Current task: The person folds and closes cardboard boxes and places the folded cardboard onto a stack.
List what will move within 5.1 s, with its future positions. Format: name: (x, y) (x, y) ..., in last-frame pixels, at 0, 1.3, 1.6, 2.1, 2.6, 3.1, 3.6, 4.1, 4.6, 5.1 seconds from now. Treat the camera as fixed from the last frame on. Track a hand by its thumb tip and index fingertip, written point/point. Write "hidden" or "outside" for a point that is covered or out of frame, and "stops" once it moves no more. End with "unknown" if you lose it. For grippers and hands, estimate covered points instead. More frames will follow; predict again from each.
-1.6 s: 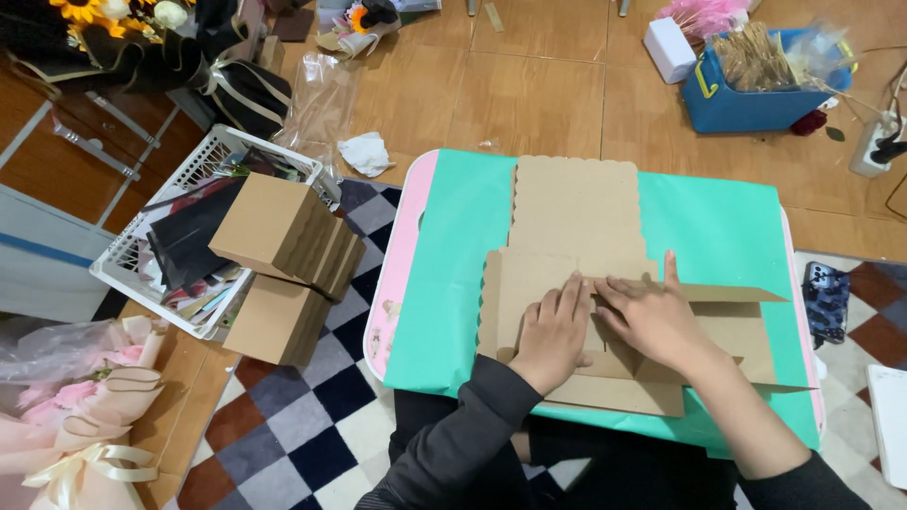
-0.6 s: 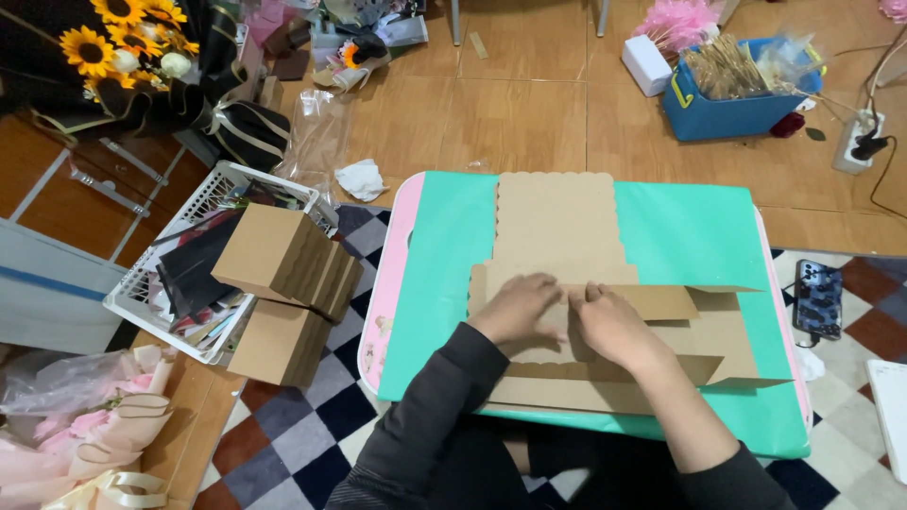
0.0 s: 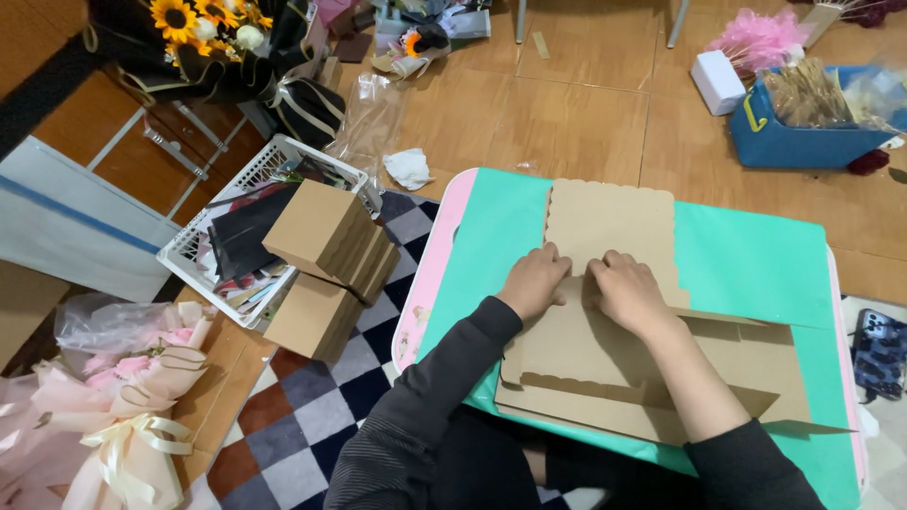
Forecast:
brown cardboard box with scalloped lid: (655, 354) (659, 341) (658, 341) (642, 353) (642, 352) (645, 335) (646, 353) (621, 320) (643, 333) (630, 348)
left hand: (561, 302)/(563, 273) (561, 294)/(553, 277) (533, 268)/(521, 238) (516, 291)/(518, 289) (533, 324)/(518, 284) (521, 307)/(517, 266) (570, 401)/(581, 357) (513, 283)/(530, 250) (609, 379)/(610, 324) (549, 382)/(558, 362)
right hand: (606, 297)/(596, 269) (598, 315)/(581, 291) (592, 317)/(582, 289) (568, 332)/(567, 296) (574, 327)/(565, 297) (567, 322)/(565, 274) (755, 335)/(755, 302) (745, 422)/(743, 421) (674, 412)/(667, 396) (740, 428)/(718, 407)

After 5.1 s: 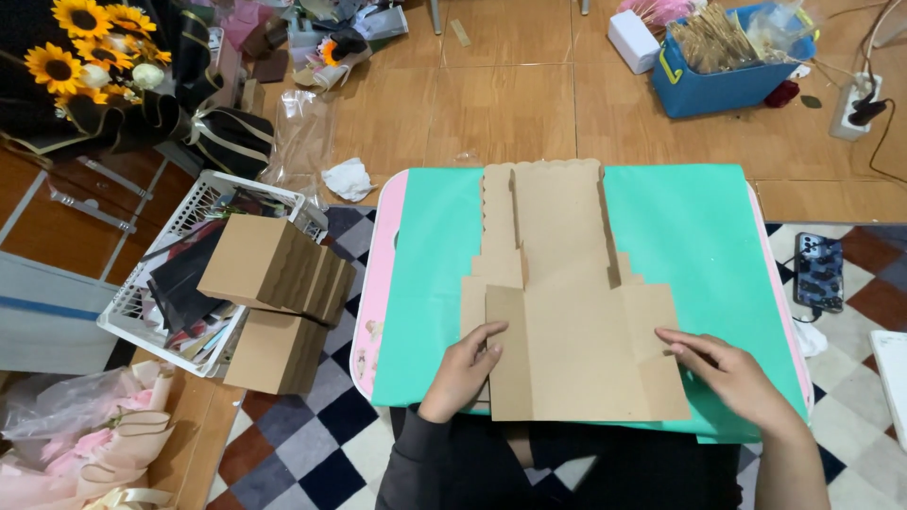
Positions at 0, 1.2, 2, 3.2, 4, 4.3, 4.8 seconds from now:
brown cardboard box with scalloped lid: (570, 297) (563, 296) (557, 293) stops
left hand: (499, 346)/(507, 325) (532, 370)/(512, 320) (554, 374)/(534, 329) (534, 370)/(514, 330) (532, 375)/(507, 328) (540, 369)/(507, 324) (543, 374)/(518, 334)
right hand: (678, 349)/(659, 335) (565, 369)/(572, 383) (590, 387)/(601, 409) (562, 386)/(549, 378) (553, 379)/(540, 389) (550, 378)/(548, 383) (544, 373)/(546, 377)

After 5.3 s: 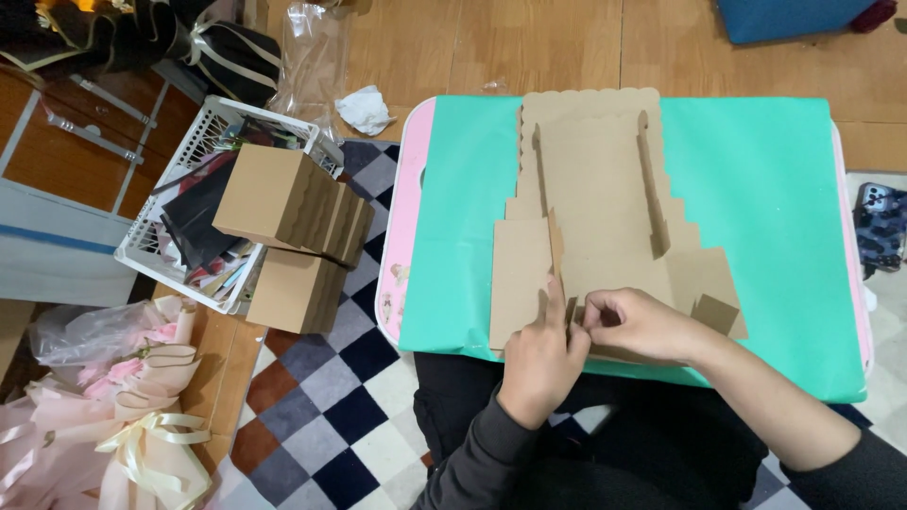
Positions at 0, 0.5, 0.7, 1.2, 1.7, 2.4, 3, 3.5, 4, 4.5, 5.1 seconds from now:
brown cardboard box with scalloped lid: (607, 246) (611, 253) (605, 254) (613, 269) (608, 263) (606, 258) (602, 259) (589, 255) (566, 253) stops
left hand: (576, 328)/(551, 274) (569, 333)/(557, 280) (545, 326)/(557, 264) (606, 353)/(605, 310) (570, 341)/(597, 330) (583, 354)/(579, 349) (581, 347)/(579, 349) (599, 365)/(591, 348) (581, 358)/(580, 361) (577, 352)/(578, 344) (576, 343)/(575, 349)
right hand: (588, 337)/(589, 339) (574, 339)/(572, 336) (598, 327)/(608, 306) (676, 386)/(664, 397) (630, 373)/(632, 399) (615, 357)/(619, 381) (601, 356)/(612, 383) (599, 360)/(617, 385) (593, 355)/(603, 372) (590, 354)/(589, 360) (618, 348)/(629, 364)

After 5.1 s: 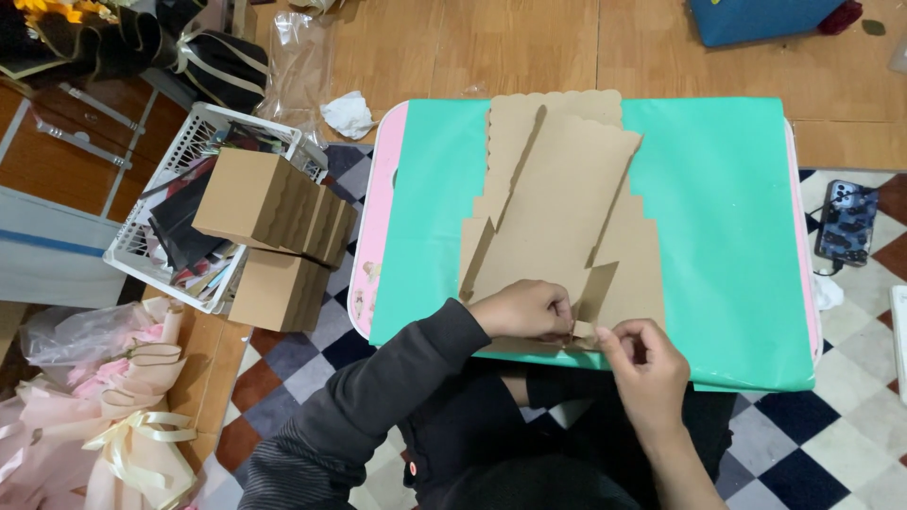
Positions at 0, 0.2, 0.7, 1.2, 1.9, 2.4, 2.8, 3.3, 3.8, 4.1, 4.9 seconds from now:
brown cardboard box with scalloped lid: (553, 234) (552, 236) (554, 236) (553, 238) (555, 240) (568, 260) (561, 263) (608, 273) (614, 307) (615, 303) (600, 274)
left hand: (563, 326)/(562, 332) (581, 331)/(582, 333) (595, 335)/(590, 335) (599, 331)/(587, 332) (597, 329)/(593, 334) (521, 283)/(491, 266) (540, 304)/(505, 276) (535, 303)/(521, 307) (533, 317)/(507, 288) (557, 302)/(544, 249) (573, 287)/(574, 267)
right hand: (603, 330)/(615, 345) (586, 345)/(601, 358) (603, 339)/(621, 354) (617, 339)/(635, 355) (607, 329)/(620, 338) (634, 322)/(667, 341) (502, 243)/(527, 248) (551, 290)/(555, 285) (556, 300)/(567, 299) (557, 309)/(570, 329) (547, 306)/(547, 306)

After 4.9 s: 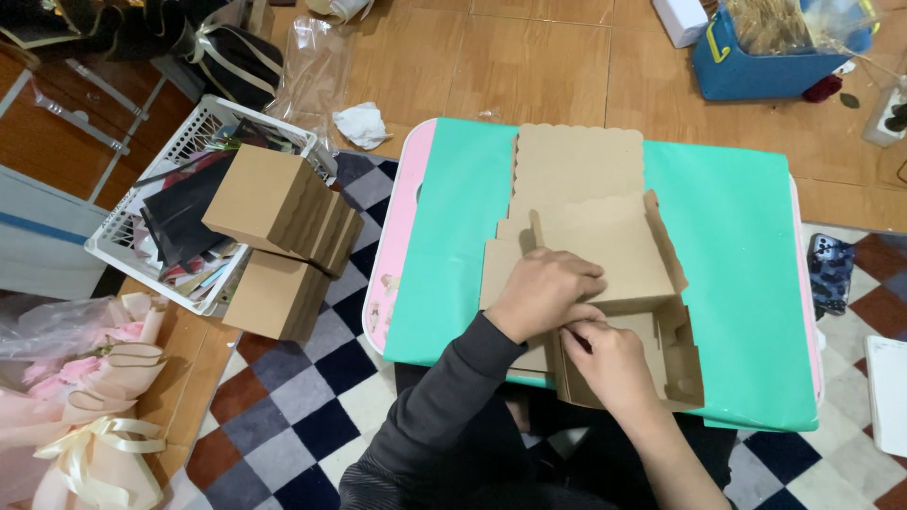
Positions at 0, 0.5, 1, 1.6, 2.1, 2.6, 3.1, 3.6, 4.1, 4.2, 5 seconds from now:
brown cardboard box with scalloped lid: (624, 303) (620, 303) (614, 309) (625, 311) (632, 312) (640, 316) (645, 317) (640, 316) (646, 316) (645, 317) (631, 311)
left hand: (597, 314)/(599, 294) (602, 293)/(606, 286) (566, 331)/(549, 331) (566, 339)/(561, 339) (572, 336)/(559, 346) (579, 343)/(565, 355) (581, 343)/(561, 356) (577, 348)/(561, 354) (583, 334)/(561, 352) (596, 342)/(559, 336) (580, 328)/(549, 289)
right hand: (567, 331)/(566, 331) (568, 332)/(567, 330) (572, 335)/(567, 325) (587, 335)/(584, 326) (592, 342)/(584, 334) (595, 347)/(589, 339) (593, 354)/(590, 340) (595, 346)/(591, 343) (593, 345)/(588, 341) (593, 345)/(590, 343) (585, 332)/(583, 331)

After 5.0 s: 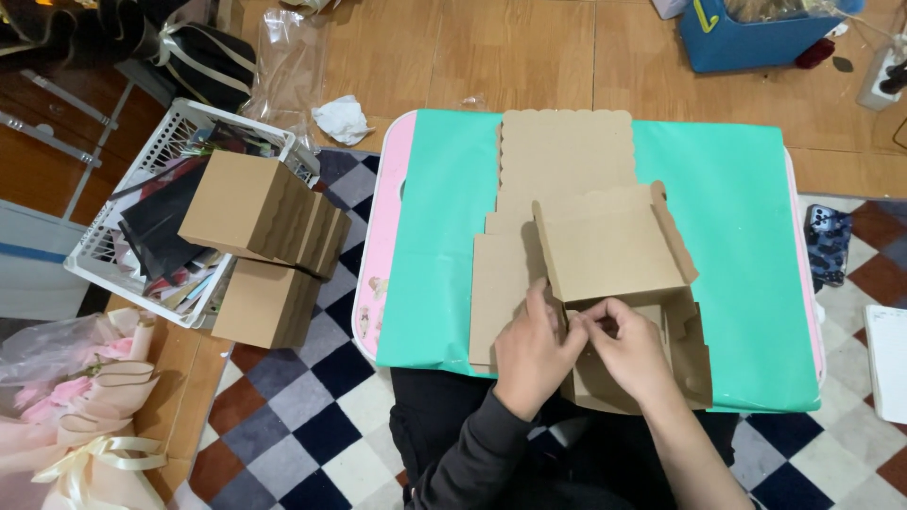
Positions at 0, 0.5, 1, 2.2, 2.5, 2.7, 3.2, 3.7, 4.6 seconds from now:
brown cardboard box with scalloped lid: (625, 297) (621, 293) (602, 296) (612, 293) (597, 296) (599, 300) (592, 296) stops
left hand: (573, 319)/(539, 280) (554, 307)/(540, 282) (545, 301)/(532, 272) (539, 301)/(535, 307) (513, 297)/(524, 292) (507, 295)/(521, 291) (664, 333)/(639, 333) (634, 335)/(634, 325) (635, 332)/(636, 332)
right hand: (579, 321)/(577, 320) (574, 323)/(574, 319) (569, 324)/(560, 311) (551, 328)/(554, 332) (715, 335)/(701, 359) (661, 348)/(672, 369) (647, 351)/(643, 359) (642, 336)/(643, 347) (638, 335)/(659, 358)

